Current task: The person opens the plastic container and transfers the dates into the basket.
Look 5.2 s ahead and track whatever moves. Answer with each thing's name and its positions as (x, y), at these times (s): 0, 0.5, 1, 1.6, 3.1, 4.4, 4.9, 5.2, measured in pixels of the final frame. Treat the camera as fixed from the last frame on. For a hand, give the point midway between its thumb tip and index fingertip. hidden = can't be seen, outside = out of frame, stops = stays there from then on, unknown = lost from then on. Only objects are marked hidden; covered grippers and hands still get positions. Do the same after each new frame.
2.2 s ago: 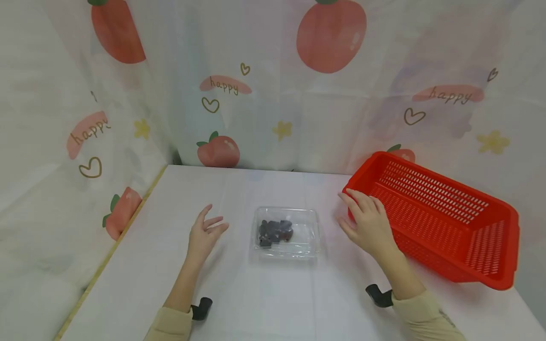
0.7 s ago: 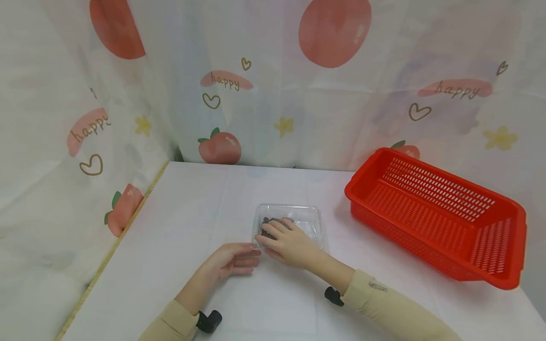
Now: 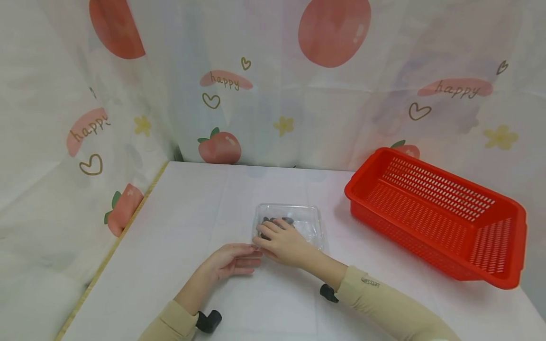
clear plastic clamshell container: (290, 228) (289, 229) (290, 228) (290, 228) (289, 225) (288, 221) (288, 217) (288, 215)
right hand: (268, 245) (268, 247) (268, 249) (268, 244) (266, 229) (282, 193) (296, 172) (298, 165)

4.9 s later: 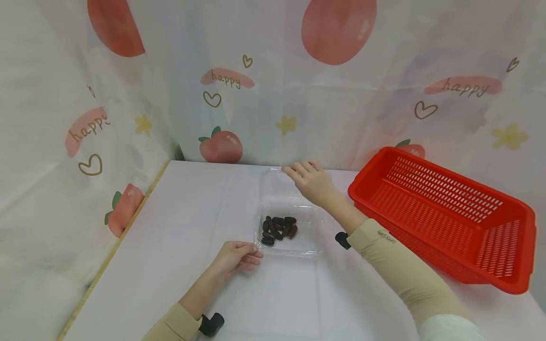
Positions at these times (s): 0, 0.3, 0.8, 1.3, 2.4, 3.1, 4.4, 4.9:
left hand: (267, 248) (267, 248) (267, 247) (268, 247) (267, 245) (262, 226) (268, 228) (268, 228)
right hand: (299, 173) (300, 165) (298, 163) (295, 170) (298, 168) (302, 198) (303, 227) (303, 229)

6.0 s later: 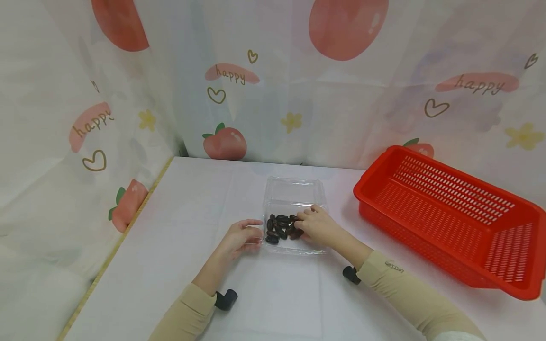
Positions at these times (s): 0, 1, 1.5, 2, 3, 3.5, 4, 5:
dark brown date: (297, 229) (300, 221) (334, 197) (378, 185) (389, 196) (380, 202) stops
right hand: (310, 233) (315, 221) (349, 198) (391, 189) (400, 200) (398, 199) (399, 192) (344, 199)

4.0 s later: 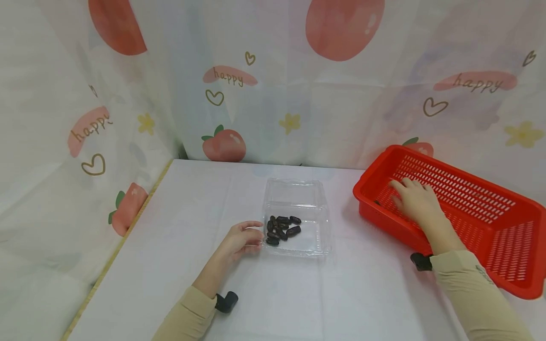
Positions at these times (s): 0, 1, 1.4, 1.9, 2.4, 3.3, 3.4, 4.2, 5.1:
dark brown date: (293, 231) (293, 231) (293, 231) (293, 231) (293, 231) (291, 228) (291, 226) (321, 207) (392, 190)
right hand: (399, 192) (344, 199) (320, 216) (306, 228) (307, 228) (305, 228) (306, 226) (336, 208) (405, 194)

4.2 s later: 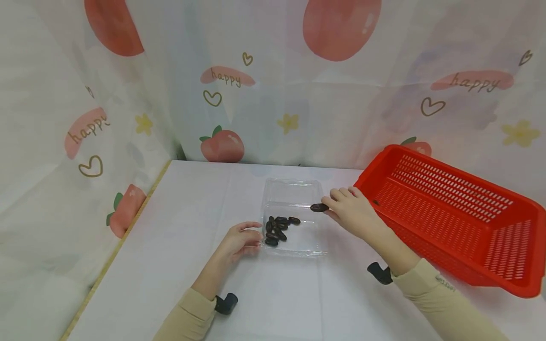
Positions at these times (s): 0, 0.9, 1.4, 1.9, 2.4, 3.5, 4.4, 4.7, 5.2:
dark brown date: (319, 207) (390, 190) (411, 206) (413, 214) (410, 221) stops
right hand: (334, 208) (403, 194) (423, 209) (423, 215) (421, 207) (329, 213) (308, 223) stops

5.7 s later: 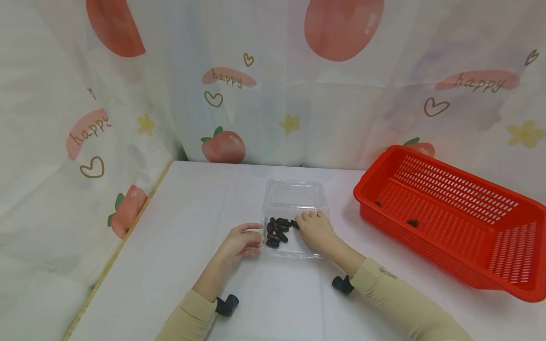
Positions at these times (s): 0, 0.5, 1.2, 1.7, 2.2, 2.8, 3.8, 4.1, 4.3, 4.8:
dark brown date: (295, 224) (295, 227) (296, 228) (296, 228) (307, 216) (345, 201) (398, 197) (404, 196) (406, 197) (408, 200)
right hand: (309, 226) (309, 226) (308, 227) (310, 225) (321, 217) (358, 205) (410, 203) (416, 202) (417, 203) (419, 206)

